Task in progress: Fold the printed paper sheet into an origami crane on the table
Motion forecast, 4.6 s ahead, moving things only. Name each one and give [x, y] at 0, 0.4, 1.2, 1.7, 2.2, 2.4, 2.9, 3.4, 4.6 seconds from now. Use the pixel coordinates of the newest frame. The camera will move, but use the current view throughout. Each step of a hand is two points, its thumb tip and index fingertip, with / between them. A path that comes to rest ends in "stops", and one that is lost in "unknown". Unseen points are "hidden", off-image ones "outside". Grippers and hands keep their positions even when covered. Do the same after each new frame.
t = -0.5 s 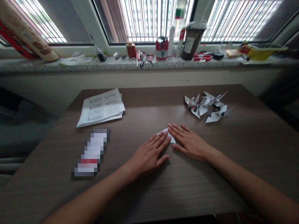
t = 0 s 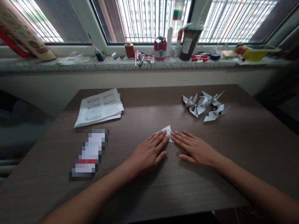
left hand: [167, 153]/[170, 137] [167, 153]/[170, 137] [169, 157]/[174, 140] [168, 153]/[171, 138] [160, 146]/[164, 137] [160, 146]/[165, 137] [163, 149]/[168, 141] [164, 147]/[170, 139] [160, 141]/[163, 132]
right hand: [178, 157]/[171, 137] [179, 153]/[170, 137] [174, 140]/[167, 128] [173, 141]/[167, 128] [174, 140]/[167, 128] [175, 143]/[167, 135] [176, 138]/[170, 128] [173, 138]/[169, 129] [176, 135]/[173, 133]

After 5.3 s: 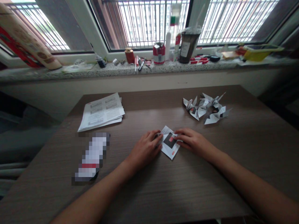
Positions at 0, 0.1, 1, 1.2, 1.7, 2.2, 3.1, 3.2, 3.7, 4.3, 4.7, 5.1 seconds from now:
folded printed origami paper: [170, 142] [169, 142] [169, 142] [169, 142] [169, 142] [169, 142] [169, 142] [168, 141] [168, 140] [168, 135] [166, 129] [166, 130]
left hand: [160, 145]/[165, 136] [160, 145]/[166, 138] [164, 153]/[168, 148] [164, 152]/[168, 148] [164, 151]/[168, 148] [165, 154]/[168, 142] [161, 143]/[165, 137] [161, 141]/[165, 136] [162, 135]/[165, 135] [159, 132]/[162, 130] [159, 130]/[159, 127] [160, 127]/[159, 123]
right hand: [178, 142]/[173, 141] [178, 144]/[172, 143] [178, 152]/[174, 149] [178, 152]/[174, 150] [177, 152]/[175, 150] [178, 147]/[176, 148] [175, 139]/[169, 136] [175, 139]/[169, 136] [172, 135]/[170, 135] [170, 131]/[169, 126] stops

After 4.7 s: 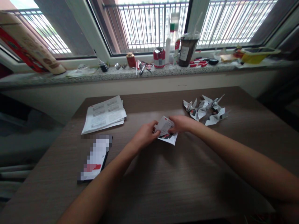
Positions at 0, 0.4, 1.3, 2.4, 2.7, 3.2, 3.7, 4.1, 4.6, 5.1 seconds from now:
folded printed origami paper: [167, 131] [167, 132] [168, 139] [168, 141] [168, 141] [169, 142] [169, 142] [170, 142] [169, 144] [168, 152]
left hand: [160, 132]/[161, 128] [161, 128]/[160, 125] [160, 133]/[161, 127] [163, 135]/[162, 135] [163, 136]/[163, 136] [159, 139]/[163, 136] [159, 142]/[167, 137] [159, 142]/[166, 139] [164, 138]/[167, 137] [167, 138]/[166, 141]
right hand: [170, 132]/[170, 126] [170, 133]/[168, 127] [169, 144]/[168, 130] [170, 136]/[169, 134] [171, 136]/[169, 134] [172, 137]/[169, 134] [173, 137]/[172, 135] [171, 140]/[172, 136] [172, 138]/[173, 136] [171, 141]/[171, 139]

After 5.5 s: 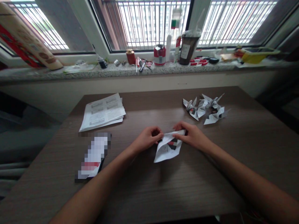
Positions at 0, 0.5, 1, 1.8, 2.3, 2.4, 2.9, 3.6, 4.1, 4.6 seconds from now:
folded printed origami paper: [169, 147] [169, 148] [170, 156] [169, 160] [169, 160] [169, 160] [170, 161] [169, 160] [167, 161] [166, 159]
left hand: [165, 135]/[163, 138] [165, 137]/[165, 138] [170, 139]/[168, 142] [172, 139]/[170, 142] stops
right hand: [174, 135]/[174, 131] [177, 132]/[177, 132] [176, 133]/[175, 136] [177, 132]/[175, 142] [173, 138]/[172, 139] [173, 138]/[173, 139] [177, 131]/[176, 142] [174, 136]/[173, 140] [173, 138]/[173, 141] [176, 135]/[176, 143]

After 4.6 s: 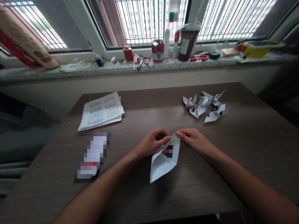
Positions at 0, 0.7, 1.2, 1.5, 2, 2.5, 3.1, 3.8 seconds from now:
folded printed origami paper: [165, 157] [168, 144] [170, 149] [171, 153] [174, 144] [173, 143] [169, 152] [172, 151]
left hand: [171, 139]/[170, 141] [163, 132]/[162, 133] [167, 137]/[167, 137] [169, 139]/[169, 139] [161, 126]/[163, 130] [160, 131]/[161, 130] [159, 130]/[161, 129] [158, 129]/[159, 130]
right hand: [175, 134]/[175, 142] [181, 127]/[178, 131] [176, 134]/[177, 138] [168, 141]/[171, 144] [174, 133]/[176, 137] [175, 133]/[174, 134] [172, 147]/[170, 148] [173, 145]/[174, 147]

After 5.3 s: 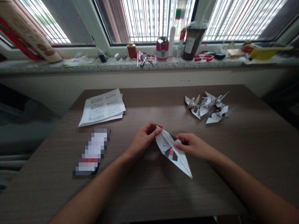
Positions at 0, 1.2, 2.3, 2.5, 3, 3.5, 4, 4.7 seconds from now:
folded printed origami paper: [172, 151] [178, 149] [178, 154] [178, 151] stops
left hand: [163, 130]/[162, 129] [167, 137]/[167, 138] [169, 139]/[168, 141] [166, 134]/[165, 131] [162, 130]/[161, 132] [163, 133]/[162, 131] [163, 132]/[161, 135] [162, 130]/[162, 135]
right hand: [173, 146]/[174, 148] [175, 138]/[175, 141] [174, 143]/[176, 147] [176, 140]/[178, 146] stops

